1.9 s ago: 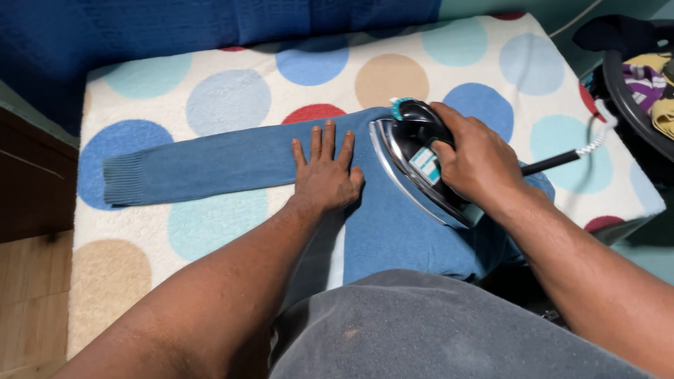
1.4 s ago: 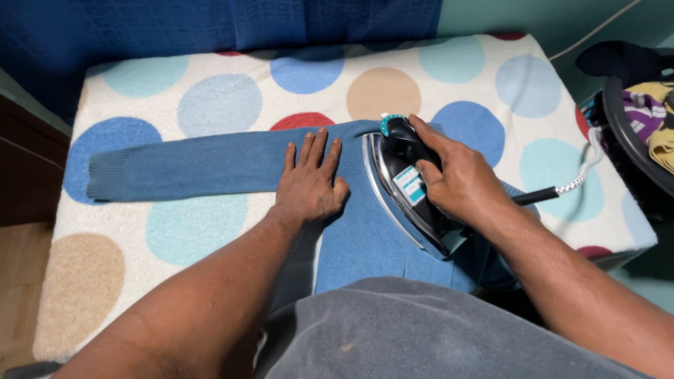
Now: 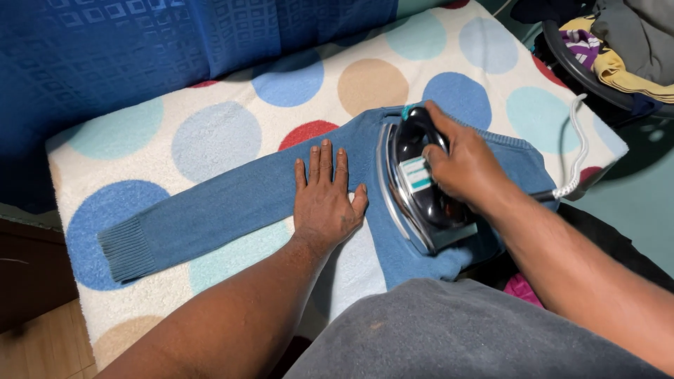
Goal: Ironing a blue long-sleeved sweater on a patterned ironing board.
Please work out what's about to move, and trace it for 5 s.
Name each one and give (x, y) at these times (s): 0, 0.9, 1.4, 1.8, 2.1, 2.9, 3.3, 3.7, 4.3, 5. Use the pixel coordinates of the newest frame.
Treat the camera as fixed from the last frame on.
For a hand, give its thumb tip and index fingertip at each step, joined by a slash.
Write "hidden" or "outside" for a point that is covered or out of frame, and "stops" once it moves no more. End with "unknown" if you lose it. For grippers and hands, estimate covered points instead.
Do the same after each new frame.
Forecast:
black and chrome clothes iron: (423, 181) (417, 161) (437, 158) (451, 192) (437, 158) (445, 169) (451, 170) (469, 181) (476, 180) (494, 150)
blue long-sleeved sweater: (379, 195) (379, 195) (379, 195) (379, 195) (379, 195) (379, 195) (379, 195) (379, 195) (379, 195) (412, 183)
left hand: (362, 187)/(339, 150) (363, 186)/(339, 151) (363, 187)/(342, 151) (363, 188)/(342, 153) (365, 189)/(342, 153) (393, 186)/(384, 145) (398, 188)/(386, 149) (397, 187)/(386, 148) (399, 187)/(388, 149) (417, 187)/(389, 152)
right hand: (427, 151)/(429, 101) (421, 135)/(422, 81) (441, 129)/(453, 77) (454, 162)/(466, 110) (443, 131)/(454, 80) (451, 141)/(460, 88) (457, 139)/(469, 87) (473, 144)/(477, 89) (474, 144)/(474, 88) (482, 119)/(460, 72)

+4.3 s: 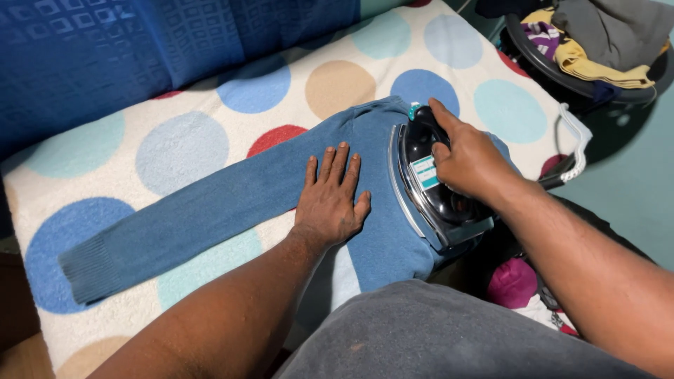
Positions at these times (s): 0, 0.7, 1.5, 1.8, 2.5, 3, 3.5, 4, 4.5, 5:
black and chrome clothes iron: (438, 181) (447, 151) (439, 134) (503, 141) (495, 133) (456, 119) (461, 134) (487, 139) (489, 127) (468, 117)
blue long-sleeved sweater: (374, 189) (378, 187) (398, 185) (398, 185) (378, 203) (413, 184) stops
left hand: (366, 193)/(354, 155) (384, 191)/(355, 158) (407, 188)/(371, 161) (384, 198)/(349, 183) (299, 253)/(285, 261) (440, 189)/(406, 162) (445, 189)/(404, 164) (445, 190)/(408, 162) (436, 192)/(401, 162) (437, 187)/(396, 162)
right hand: (434, 146)/(429, 91) (439, 121)/(415, 77) (443, 111)/(412, 69) (504, 117)/(468, 78) (496, 115)/(458, 78) (465, 93)/(432, 52) (470, 108)/(439, 68) (490, 115)/(455, 75) (493, 104)/(464, 63) (475, 97)/(444, 58)

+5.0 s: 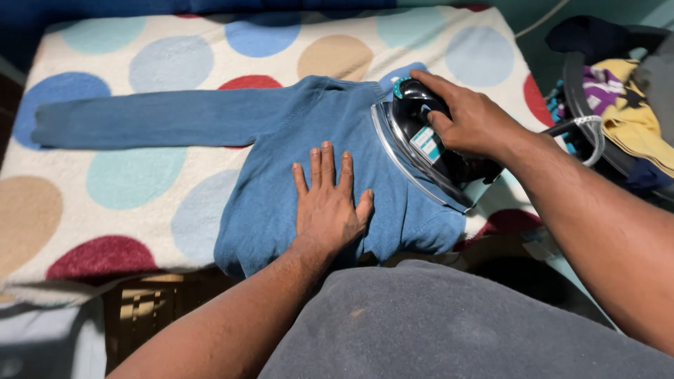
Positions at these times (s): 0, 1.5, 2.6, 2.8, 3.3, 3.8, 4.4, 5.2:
black and chrome clothes iron: (432, 145) (545, 98) (561, 127) (565, 128) (572, 126) stops
blue long-sleeved sweater: (314, 163) (374, 180) (378, 175) (378, 175) (383, 174) (364, 180) (333, 185) (318, 181)
left hand: (366, 193)/(341, 153) (459, 191)/(446, 183) (462, 191)/(446, 183) (463, 190)/(447, 185) (458, 180)/(449, 184) (439, 173)/(430, 177) (261, 166)/(239, 157) (247, 119)/(257, 132)
right hand: (430, 121)/(415, 71) (569, 129)/(566, 129) (558, 174)/(553, 181) (558, 179)/(559, 197) (566, 205)/(561, 217) (445, 206)/(434, 203) (418, 154)/(411, 152) (421, 160)/(430, 171)

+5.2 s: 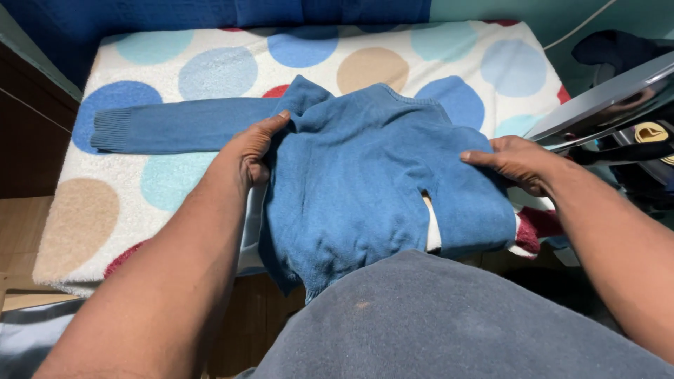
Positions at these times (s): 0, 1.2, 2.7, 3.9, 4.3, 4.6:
blue long-sleeved sweater: (363, 174) (345, 173) (510, 309) outside outside outside
left hand: (289, 113)/(296, 127) (270, 157)/(268, 160) (529, 309)/(490, 279) outside outside outside
right hand: (462, 152)/(470, 162) (405, 174)/(411, 181) (538, 242)/(514, 234) outside outside/(434, 378) outside

